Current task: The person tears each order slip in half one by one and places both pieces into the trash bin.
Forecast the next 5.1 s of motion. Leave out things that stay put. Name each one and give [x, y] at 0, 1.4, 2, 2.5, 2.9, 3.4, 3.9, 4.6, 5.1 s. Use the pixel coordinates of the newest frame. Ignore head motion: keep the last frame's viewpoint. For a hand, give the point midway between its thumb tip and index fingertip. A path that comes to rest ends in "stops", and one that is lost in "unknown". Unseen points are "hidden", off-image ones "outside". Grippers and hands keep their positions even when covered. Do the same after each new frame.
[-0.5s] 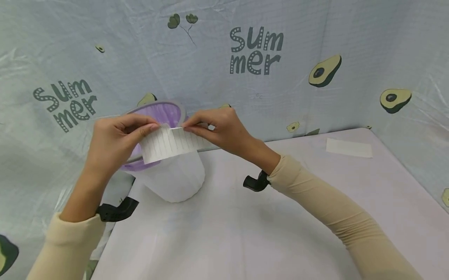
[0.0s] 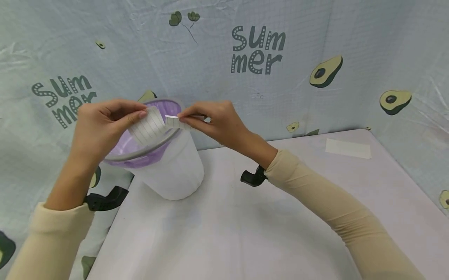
white paper order slip: [154, 128] [147, 106] [144, 97] [155, 109] [152, 111] hidden hidden hidden hidden
left hand: [142, 112] [118, 97] [111, 101] [119, 103] [128, 104] [130, 103] [145, 106] [176, 132] [196, 146]
right hand: [179, 121] [151, 101] [142, 87] [150, 98] [150, 101] [150, 102] [178, 106] [236, 120] [255, 131]

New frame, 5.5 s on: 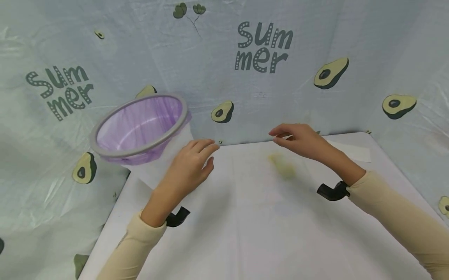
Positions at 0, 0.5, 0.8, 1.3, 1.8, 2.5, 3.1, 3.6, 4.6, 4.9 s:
left hand: [212, 153] [229, 155] [239, 157] [262, 159] [281, 162] [296, 161] [317, 158] [327, 156] [327, 158] [324, 162]
right hand: [269, 139] [287, 150] [301, 154] [316, 157] [336, 166] [345, 164] [357, 160] [357, 155] [356, 160] [353, 163]

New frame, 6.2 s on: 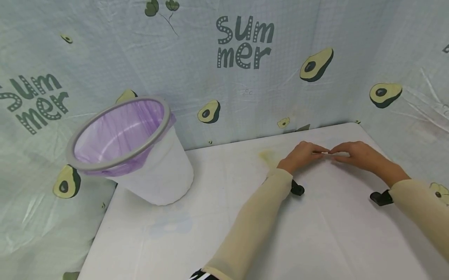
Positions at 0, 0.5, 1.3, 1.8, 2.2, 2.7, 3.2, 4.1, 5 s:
white paper order slip: [328, 154] [327, 154] [315, 158] [309, 158] [301, 160] [291, 160] [283, 162] [271, 164] [247, 163]
left hand: [323, 154] [321, 152] [309, 148] [303, 149] [295, 152] [285, 153] [277, 156] [266, 155] [240, 154]
right hand: [329, 157] [330, 153] [318, 152] [313, 153] [304, 154] [294, 155] [285, 158] [274, 157] [247, 156]

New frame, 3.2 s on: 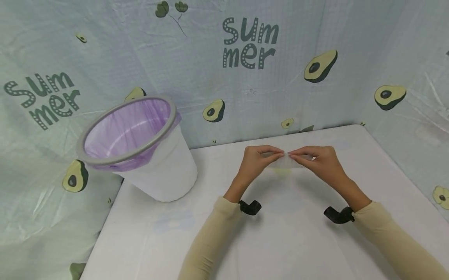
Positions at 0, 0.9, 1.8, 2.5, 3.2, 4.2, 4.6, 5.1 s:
white paper order slip: [286, 161] [275, 162] [250, 160] [230, 162] [219, 163] [189, 163] [180, 164] [172, 159]
left hand: [280, 155] [269, 154] [244, 153] [223, 153] [212, 155] [181, 154] [173, 152] [165, 147]
right hand: [288, 157] [277, 155] [251, 154] [229, 153] [218, 156] [188, 155] [179, 155] [172, 148]

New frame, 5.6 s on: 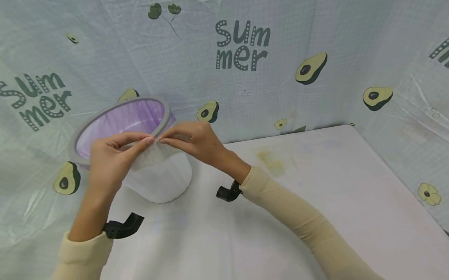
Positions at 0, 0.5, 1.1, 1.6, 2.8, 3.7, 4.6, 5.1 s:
white paper order slip: [156, 154] [146, 152] [145, 141] [163, 125] [148, 122] [146, 116] hidden hidden
left hand: [150, 139] [134, 133] [112, 124] [98, 123] [110, 119] [108, 109] [111, 115] [116, 115]
right hand: [159, 142] [150, 138] [146, 129] [151, 114] [127, 114] [136, 98] [161, 110] [196, 114]

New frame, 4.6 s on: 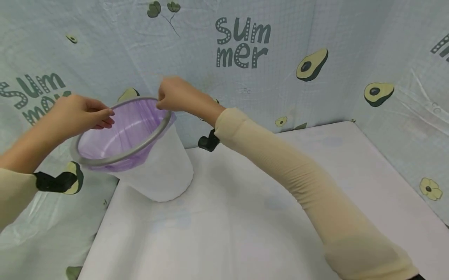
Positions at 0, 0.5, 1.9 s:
left hand: [112, 114] [116, 114] [160, 191]
right hand: [162, 109] [197, 112] [338, 148]

